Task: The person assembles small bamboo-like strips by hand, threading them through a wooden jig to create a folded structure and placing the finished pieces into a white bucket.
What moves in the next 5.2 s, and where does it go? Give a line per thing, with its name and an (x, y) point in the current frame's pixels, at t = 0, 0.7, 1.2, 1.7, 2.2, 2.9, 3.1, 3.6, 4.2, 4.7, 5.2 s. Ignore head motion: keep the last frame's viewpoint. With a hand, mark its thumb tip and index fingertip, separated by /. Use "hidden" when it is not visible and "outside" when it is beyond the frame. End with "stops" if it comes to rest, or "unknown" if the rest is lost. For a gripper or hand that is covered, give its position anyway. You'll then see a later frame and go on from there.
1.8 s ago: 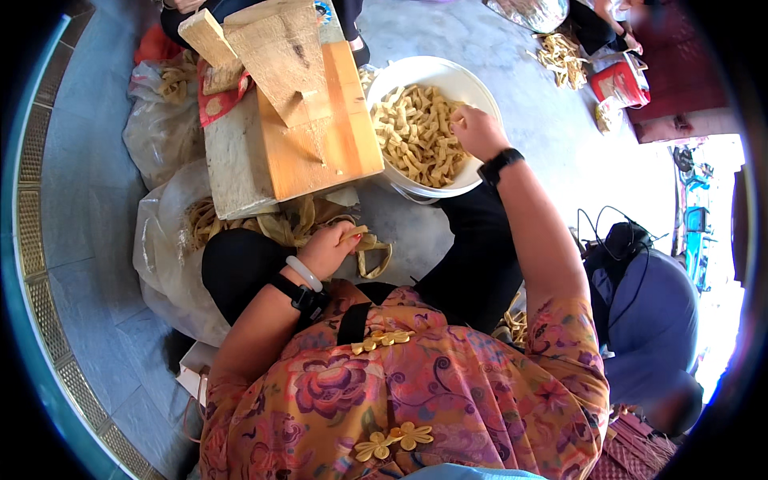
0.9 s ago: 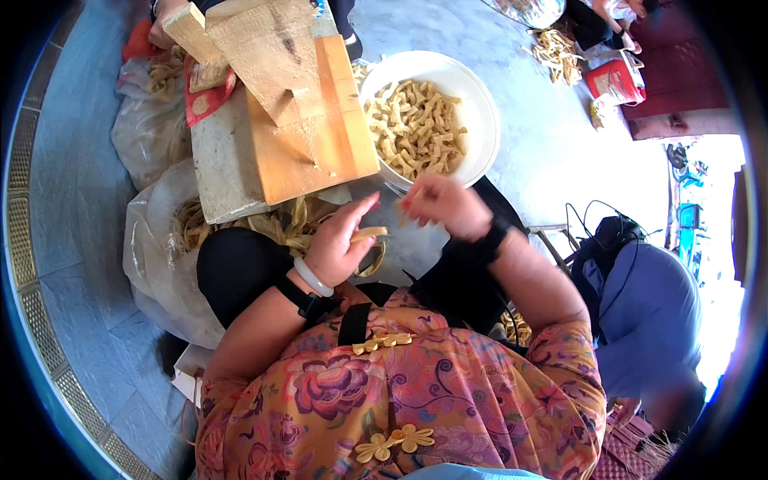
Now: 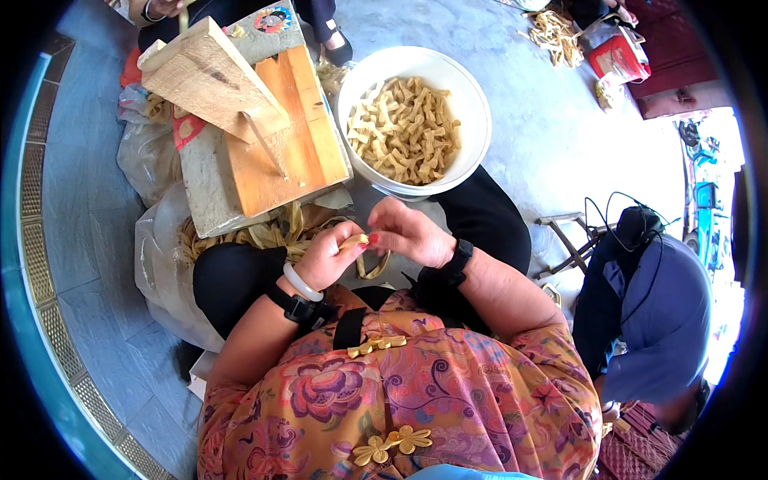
narrow pale yellow strip: (355, 241) (360, 249) (360, 241) (355, 270) (365, 267) (348, 242) (323, 255) (316, 252) (291, 202) (303, 227) (348, 275)
left hand: (364, 241)/(365, 243) (353, 252)/(357, 245) (335, 255)/(341, 263) (348, 291)/(362, 276) (357, 270)/(357, 257) (333, 250)/(339, 245) (297, 230)/(308, 229) (294, 235)/(300, 238) (277, 211)/(272, 212) (295, 251)/(304, 241) (349, 283)/(354, 265)
right hand: (375, 236)/(376, 231) (382, 240)/(373, 216) (398, 229)/(391, 221) (363, 302)/(358, 298) (364, 243)/(359, 241) (351, 260)/(360, 258) (357, 261)/(360, 265) (345, 255)/(345, 254) (357, 165)/(344, 134) (366, 265)/(353, 263) (356, 266)/(357, 262)

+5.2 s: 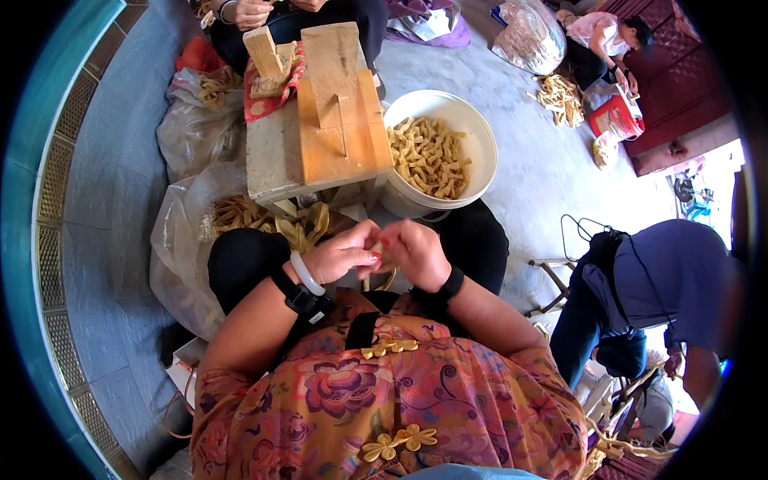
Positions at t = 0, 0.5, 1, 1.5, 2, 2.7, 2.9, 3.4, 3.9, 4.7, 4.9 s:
narrow pale yellow strip: (377, 248) (374, 229) (359, 235) (357, 226) (331, 149) (372, 216) (379, 247) (378, 227) (374, 213) (355, 237) (360, 226)
left hand: (376, 257)/(381, 243) (370, 236)/(373, 224) (344, 204)/(349, 205) (341, 210)/(344, 212) (321, 150)/(317, 149) (360, 223)/(371, 214) (379, 247)/(384, 240) (376, 233)/(379, 218) (367, 220)/(371, 213) (348, 203)/(351, 202) (347, 218)/(348, 224)
right hand: (386, 240)/(387, 236) (388, 237)/(387, 218) (382, 245)/(381, 258) (379, 234)/(382, 224) (384, 136)/(383, 125) (378, 261)/(370, 251) (385, 242)/(386, 236) (390, 226)/(381, 214) (375, 232)/(379, 219) (373, 249)/(377, 241) (385, 228)/(383, 218)

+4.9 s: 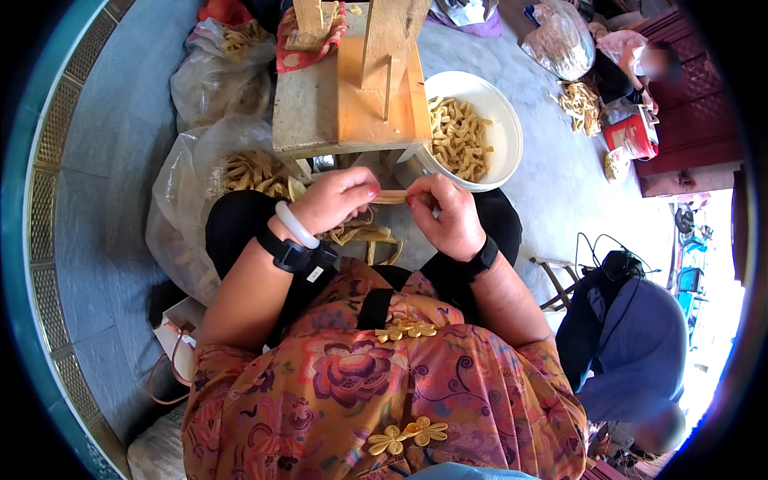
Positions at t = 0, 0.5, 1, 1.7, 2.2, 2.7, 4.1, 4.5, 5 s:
narrow pale yellow strip: (390, 197) (364, 116) (395, 191) (394, 186) (396, 218) (400, 202) (393, 206) (396, 211) (396, 135)
left hand: (377, 187)/(376, 193) (355, 105)/(349, 111) (387, 189)/(395, 199) (383, 188)/(395, 184) (398, 224)/(405, 213) (393, 201)/(402, 189) (378, 193)/(384, 186) (385, 204)/(387, 193) (378, 130)/(379, 126)
right hand: (416, 203)/(417, 192) (420, 114)/(420, 107) (415, 193)/(414, 183) (388, 237)/(388, 227) (405, 212)/(411, 208) (408, 199)/(404, 188) (430, 216)/(428, 233) (412, 222)/(420, 211) (423, 135)/(421, 127)

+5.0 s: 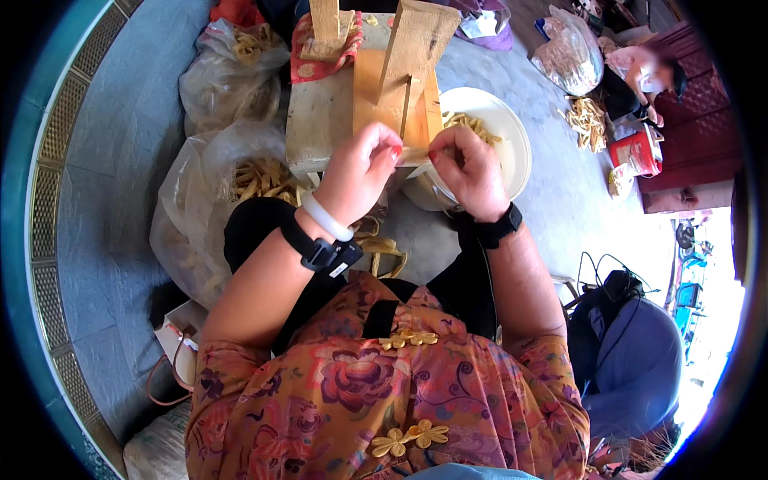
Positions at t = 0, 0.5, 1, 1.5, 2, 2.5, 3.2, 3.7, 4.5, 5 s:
narrow pale yellow strip: (412, 156) (380, 174) (396, 251) hidden hidden hidden hidden hidden hidden hidden
left hand: (395, 150)/(395, 146) (373, 169)/(379, 169) (398, 240)/(394, 243) (363, 214)/(363, 216) (330, 168)/(337, 170) (378, 227)/(380, 227) (364, 231)/(365, 229) (365, 233)/(363, 230) (394, 246)/(391, 237) (392, 242)/(396, 235)
right hand: (438, 157)/(436, 149) (463, 169)/(455, 163) (406, 257)/(404, 244) (488, 194)/(485, 184) (427, 234)/(422, 228) (408, 241)/(404, 236) (400, 242)/(396, 236) (405, 243)/(402, 236) (457, 164)/(455, 161) (461, 153)/(465, 151)

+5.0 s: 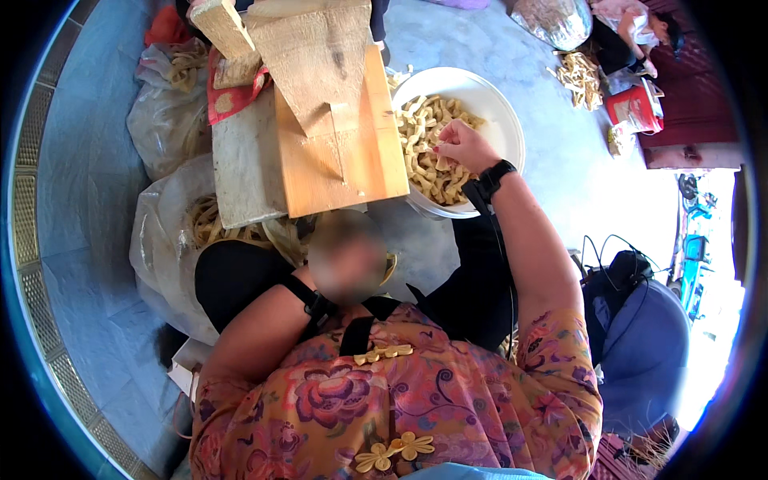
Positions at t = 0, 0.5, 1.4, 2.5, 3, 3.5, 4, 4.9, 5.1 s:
short knotted yellow piece: (439, 149) (399, 283) (443, 293) (434, 181) hidden hidden hidden hidden hidden
long wide yellow strip: (288, 234) (288, 234) (288, 234) (288, 234) (326, 224) (317, 245) (289, 277) (269, 271) (257, 241)
left hand: (371, 261)/(375, 251) (386, 277)/(390, 277) (408, 279)/(402, 286) (255, 207)/(254, 206) (317, 232)/(309, 232) (298, 226)/(303, 224) (243, 245)/(243, 239) (211, 238)/(215, 210) (278, 253)/(281, 238)
right hand: (437, 148)/(442, 144) (396, 272)/(396, 272) (421, 289)/(425, 273) (430, 192)/(437, 176) (442, 195)/(444, 189) (402, 230)/(400, 218) (345, 271)/(339, 259) (376, 277)/(370, 250) (362, 269)/(358, 256)

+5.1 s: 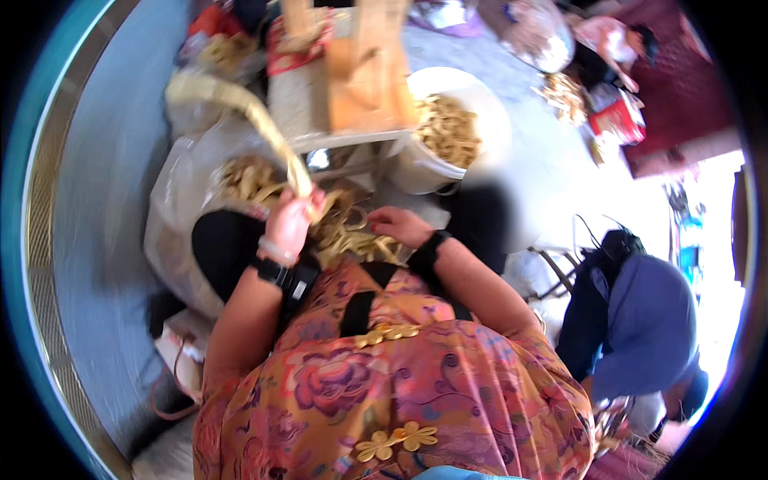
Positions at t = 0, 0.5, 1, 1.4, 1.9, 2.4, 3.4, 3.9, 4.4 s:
long wide yellow strip: (292, 168) (337, 216) (340, 210) (343, 227) (377, 235) (381, 239) (393, 195) (401, 208) (391, 196)
left hand: (303, 194)/(306, 183) (341, 235)/(350, 228) (343, 222)/(353, 216) (315, 180)/(320, 195) (380, 220)/(381, 219) (373, 227)/(374, 230) (384, 206)/(397, 195) (399, 211)/(404, 192) (394, 197)/(395, 188)
right hand: (373, 227)/(369, 219) (354, 224)/(346, 209) (355, 226)/(349, 216) (357, 246)/(350, 233) (380, 215)/(379, 207) (394, 231)/(388, 220) (385, 221)/(388, 213) (409, 191)/(406, 192) (405, 198)/(403, 179)

